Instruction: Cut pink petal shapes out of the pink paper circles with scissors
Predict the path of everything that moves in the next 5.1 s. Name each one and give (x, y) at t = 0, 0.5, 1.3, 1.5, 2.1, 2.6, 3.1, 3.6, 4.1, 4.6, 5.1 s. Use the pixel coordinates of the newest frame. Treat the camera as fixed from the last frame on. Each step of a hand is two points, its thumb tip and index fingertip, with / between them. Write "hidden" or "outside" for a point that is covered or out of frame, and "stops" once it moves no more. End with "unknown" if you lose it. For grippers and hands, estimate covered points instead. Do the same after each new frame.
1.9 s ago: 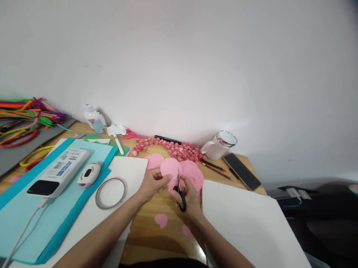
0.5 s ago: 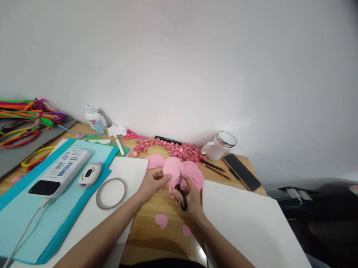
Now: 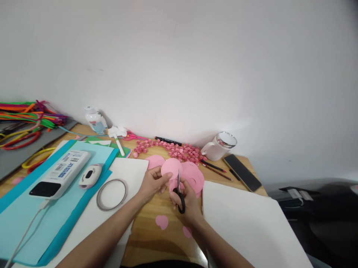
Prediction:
left hand: (172, 174)/(166, 180) (176, 180)/(169, 185) (169, 171)/(161, 181) (173, 175)/(165, 181) (174, 176)/(165, 183) (170, 171)/(163, 178) (174, 177)/(165, 183) (174, 176)/(163, 183) (170, 170)/(162, 179) (177, 180)/(167, 188) (177, 181)/(170, 187)
right hand: (168, 192)/(173, 182) (169, 194)/(176, 180) (168, 193)/(173, 182) (167, 193)/(172, 183) (169, 193)/(175, 180) (167, 193)/(172, 182) (166, 197)/(173, 184) (167, 195)/(174, 185) (167, 196)/(171, 184) (166, 198)/(172, 188) (166, 198)/(172, 192)

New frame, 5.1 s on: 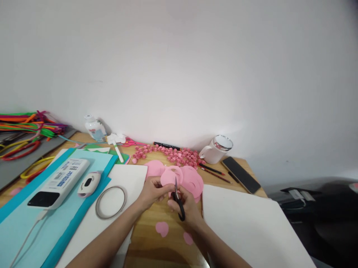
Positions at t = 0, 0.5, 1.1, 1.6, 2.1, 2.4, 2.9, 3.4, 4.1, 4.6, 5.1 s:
left hand: (176, 186)/(169, 193) (173, 183)/(166, 188) (174, 184)/(167, 191) (174, 184)/(164, 190) (170, 180)/(161, 188) (167, 175)/(162, 182) (174, 182)/(165, 193) (174, 183)/(164, 192) (168, 177)/(163, 186) (173, 181)/(164, 195) (174, 183)/(166, 196)
right hand: (165, 204)/(171, 198) (166, 201)/(172, 198) (165, 204)/(171, 196) (166, 201)/(173, 196) (167, 199)/(173, 197) (169, 197)/(173, 196) (165, 202)/(171, 197) stops

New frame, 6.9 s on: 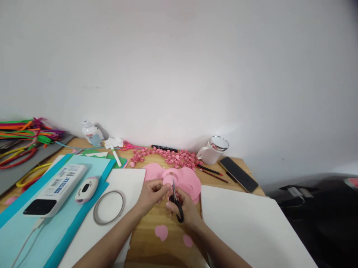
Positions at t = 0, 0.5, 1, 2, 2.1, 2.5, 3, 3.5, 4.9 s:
black-handled scissors: (176, 201) (178, 200) (176, 201) (176, 200) (177, 200) (175, 201) (177, 197) (193, 189) (180, 184)
pink paper circle (spiral): (169, 179) (170, 180) (170, 180) (170, 181) (170, 180) (168, 181) (169, 182) (183, 179) (188, 183)
pink paper circle: (153, 171) (153, 171) (153, 171) (153, 171) (153, 171) (153, 171) (153, 171) (153, 171) (146, 165)
left hand: (171, 185)/(163, 197) (172, 184)/(166, 195) (167, 179)/(162, 189) (171, 185)/(165, 196) (171, 184)/(166, 194) (167, 180)/(163, 190) (169, 183)/(164, 192) (157, 177)/(158, 175) (141, 168)/(138, 166)
right hand: (164, 204)/(169, 199) (165, 204)/(172, 198) (164, 204)/(170, 200) (164, 206)/(172, 199) (164, 206)/(171, 199) (164, 208)/(170, 201) (167, 200)/(172, 198) (183, 185)/(189, 186) (170, 183)/(173, 178)

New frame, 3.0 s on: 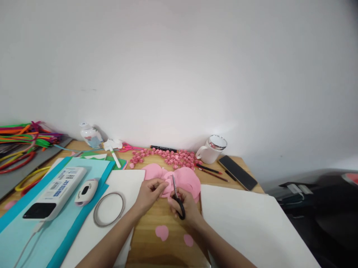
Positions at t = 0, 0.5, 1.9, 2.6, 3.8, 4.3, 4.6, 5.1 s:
black-handled scissors: (177, 197) (192, 189) (179, 184) (171, 195) (173, 194) stops
pink paper circle (spiral): (168, 182) (182, 178) (188, 183) stops
pink paper circle: (153, 171) (153, 171) (144, 166) (151, 164) (160, 173) (162, 175) stops
left hand: (168, 183)/(164, 192) (156, 177)/(157, 176) (140, 169)/(137, 167) (154, 172)/(155, 182) (165, 181)/(160, 194) (168, 183)/(161, 198) (169, 183)/(162, 198) (169, 181)/(161, 194)
right hand: (166, 200)/(171, 198) (183, 185)/(188, 185) (170, 183)/(173, 178) (161, 200)/(163, 191) (162, 198)/(166, 195) (162, 196)/(168, 193) (164, 196)/(170, 195) (165, 195)/(167, 194)

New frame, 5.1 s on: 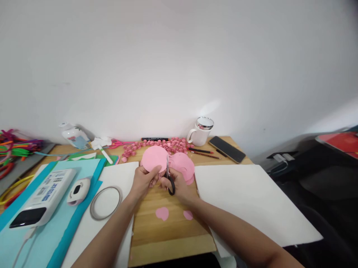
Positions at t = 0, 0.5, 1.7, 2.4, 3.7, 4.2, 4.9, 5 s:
right hand: (159, 179)/(162, 179) (158, 181)/(163, 177) (156, 181)/(163, 178) (158, 179)/(162, 179) (157, 181)/(162, 174) (158, 180)/(164, 169) (155, 183)/(161, 172) (155, 183)/(162, 172)

